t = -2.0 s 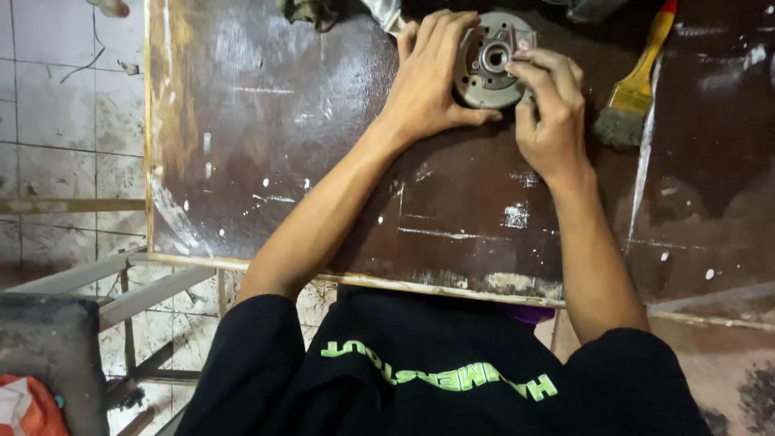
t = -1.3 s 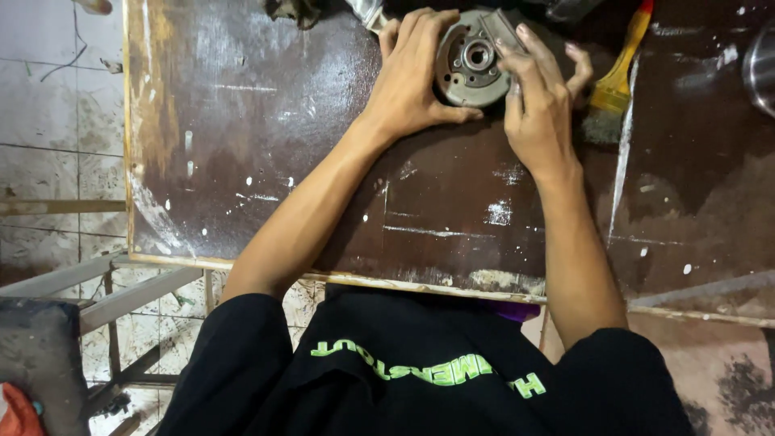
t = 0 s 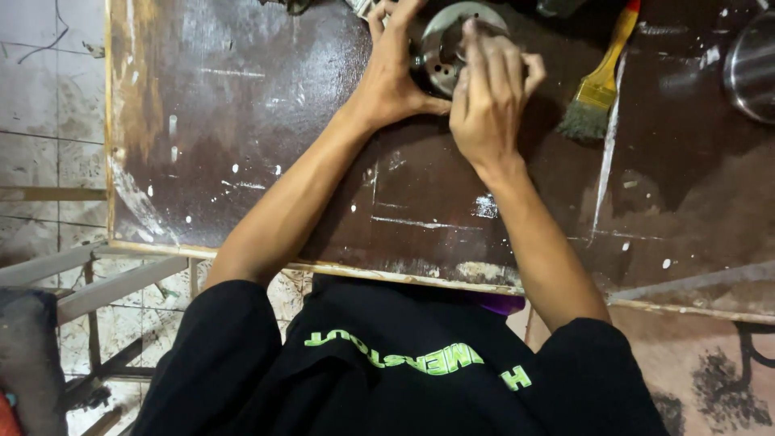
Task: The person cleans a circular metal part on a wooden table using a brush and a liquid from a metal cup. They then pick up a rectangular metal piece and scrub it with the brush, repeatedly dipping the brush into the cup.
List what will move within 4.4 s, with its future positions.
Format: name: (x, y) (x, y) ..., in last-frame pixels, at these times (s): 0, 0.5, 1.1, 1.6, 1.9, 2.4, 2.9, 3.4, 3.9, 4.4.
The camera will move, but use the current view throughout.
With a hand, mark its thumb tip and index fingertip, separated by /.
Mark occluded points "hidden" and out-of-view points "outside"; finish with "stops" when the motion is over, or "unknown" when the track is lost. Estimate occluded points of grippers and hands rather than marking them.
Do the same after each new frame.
round metal flywheel with holes: (465, 51) (464, 47) (467, 46) (466, 49) (469, 36) (482, 35) (475, 37) (477, 29) (481, 28) (487, 35)
folded piece of sandpaper: (472, 36) (470, 42) (490, 27) (488, 39) (482, 20) (505, 13) outside outside outside outside
left hand: (452, 105)/outside (455, 104)/outside (451, 104)/outside (450, 108)/(451, 1) (456, 99)/outside (466, 98)/outside (464, 94)/(452, 15) (466, 89)/(454, 6) (481, 88)/(464, 4) (469, 59)/outside
right hand: (465, 70)/(474, 22) (455, 85)/(471, 44) (467, 78)/(489, 41) (497, 81)/(497, 58) (495, 76)/(497, 45) (512, 55)/(520, 14) (494, 50)/(495, 5) (500, 58)/(504, 14) (503, 56)/(500, 21) (501, 38)/(497, 18)

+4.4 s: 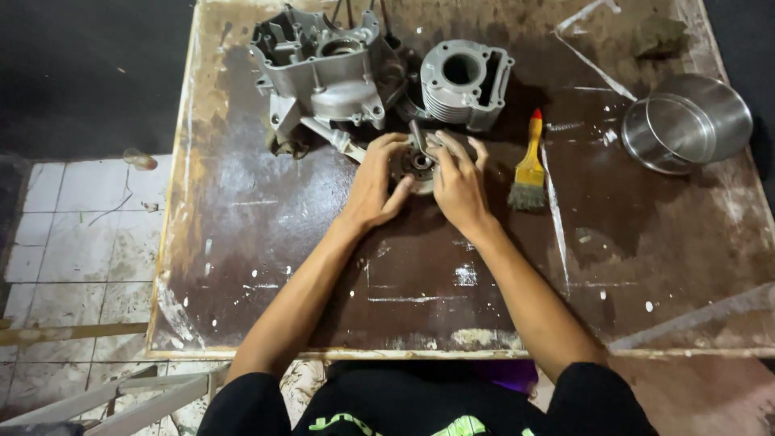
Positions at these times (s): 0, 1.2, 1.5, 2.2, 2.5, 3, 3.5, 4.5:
folded piece of sandpaper: (419, 137) (377, 165) (399, 160) (402, 158) (400, 164) (401, 159) (399, 160) (396, 165)
left hand: (412, 180)/(403, 144) (387, 167)/(387, 151) (392, 180)/(395, 163) (387, 181)/(393, 161) (393, 195)/(394, 168) (416, 193)/(398, 165) (412, 204)/(392, 163) (411, 205)/(398, 176)
right hand: (438, 164)/(431, 153) (436, 184)/(435, 164) (433, 188)/(436, 161) (430, 188)/(430, 167) (431, 191)/(429, 170) (431, 185)/(429, 171) (427, 192)/(427, 173) (429, 191)/(430, 171)

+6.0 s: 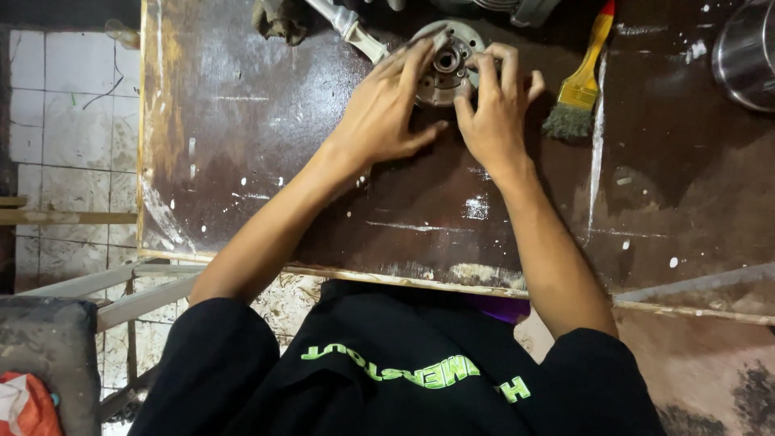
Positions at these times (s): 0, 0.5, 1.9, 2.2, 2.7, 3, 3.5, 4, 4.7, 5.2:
folded piece of sandpaper: (431, 45) (418, 33) (444, 44) (457, 62) (459, 44) (465, 63) (466, 42) (452, 61) (463, 54) (453, 54)
left hand: (440, 125)/(429, 34) (449, 117)/(426, 29) (435, 90)/(439, 76) (431, 92)/(438, 65) (433, 110)/(433, 60) (435, 112)/(435, 59) (431, 125)/(436, 62) (431, 123)/(434, 65) (433, 125)/(437, 68) (433, 130)/(435, 70)
right hand: (461, 92)/(471, 62) (463, 87)/(471, 61) (448, 95)/(458, 77) (457, 94)/(462, 85) (452, 82)/(457, 81) (466, 103)/(465, 80) (461, 87)/(469, 46) (459, 95)/(456, 54) (482, 77)/(475, 56) (473, 86)/(467, 61)

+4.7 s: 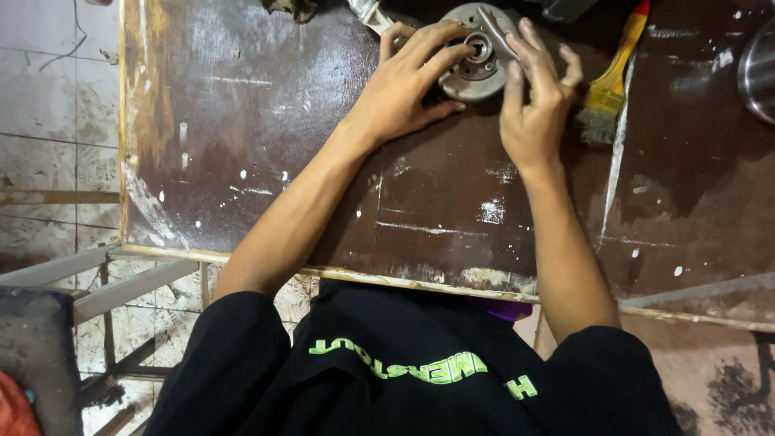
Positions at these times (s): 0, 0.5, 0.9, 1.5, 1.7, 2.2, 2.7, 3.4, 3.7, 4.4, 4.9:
folded piece of sandpaper: (498, 35) (486, 34) (487, 40) (472, 44) (477, 30) (461, 39) (467, 40) (455, 50) (455, 47) (467, 54) (452, 63)
left hand: (456, 111)/(469, 49) (455, 116)/(467, 51) (455, 116)/(468, 49) (452, 105)/(452, 29) (458, 102)/(440, 16) (452, 76)/(432, 28) (460, 103)/(439, 26) (455, 104)/(440, 20) (449, 107)/(439, 20) (450, 109)/(436, 40) (450, 104)/(436, 44)
right hand: (515, 63)/(510, 38) (503, 71)/(501, 43) (494, 79)/(493, 50) (495, 39)/(483, 27) (494, 53)/(489, 29) (447, 65)/(459, 43) (454, 78)/(462, 64) (457, 76)/(465, 64) (462, 71)/(463, 65) (463, 71)/(473, 61) (452, 93)/(453, 72)

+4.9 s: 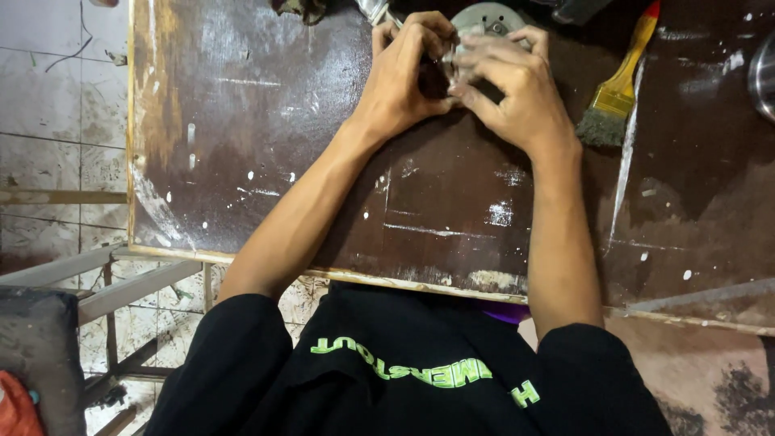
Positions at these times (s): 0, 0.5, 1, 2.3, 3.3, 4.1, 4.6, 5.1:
folded piece of sandpaper: (458, 61) (465, 50) (493, 26) (521, 43) (508, 35) (499, 22) (504, 21) (511, 51)
left hand: (454, 102)/(442, 41) (452, 100)/(437, 48) (459, 106)/(464, 65) (463, 113)/(481, 46) (468, 108)/(484, 49) (464, 109)/(479, 51) (465, 107)/(477, 46) (468, 109)/(469, 34)
right hand: (456, 91)/(458, 70) (458, 95)/(473, 50) (498, 46)/(501, 27) (526, 62)/(527, 35) (516, 66)/(516, 30) (527, 61)/(504, 27) (530, 59)/(503, 19) (509, 97)/(509, 70)

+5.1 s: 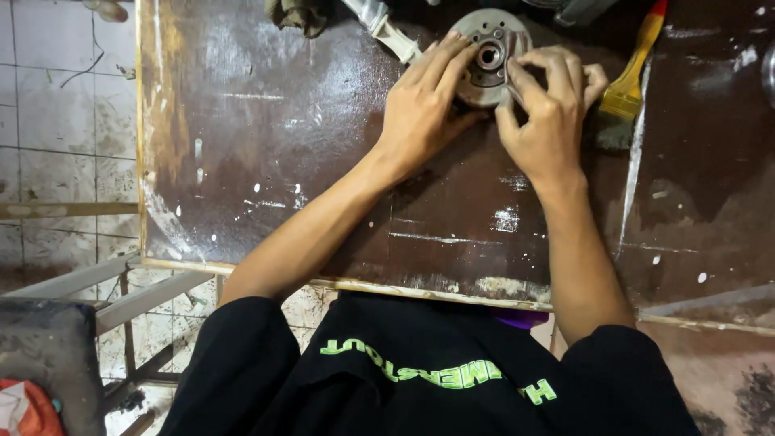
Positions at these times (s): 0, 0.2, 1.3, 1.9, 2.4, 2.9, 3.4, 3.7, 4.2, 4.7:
round metal flywheel with holes: (489, 57) (494, 56) (502, 39) (510, 34) (508, 35) (503, 33) (505, 29) stops
folded piece of sandpaper: (513, 58) (511, 89) (520, 64) (511, 68) (528, 54) (527, 30) (516, 58) (516, 42) (515, 43) (504, 15)
left hand: (472, 116)/(470, 44) (473, 117)/(475, 45) (472, 98)/(477, 12) (470, 87)/(499, 32) (470, 85)/(504, 34) (483, 83)/(503, 35) (480, 84)/(500, 33) (475, 91)/(497, 35) (472, 87)/(498, 29) (482, 89)/(499, 27)
right hand: (513, 103)/(512, 76) (492, 129)/(514, 72) (472, 101)/(525, 34) (469, 87)/(533, 42) (481, 82)/(537, 28) (498, 62)/(543, 9) (488, 87)/(524, 36) (488, 78)/(534, 17) (488, 79)/outside (519, 43)/outside

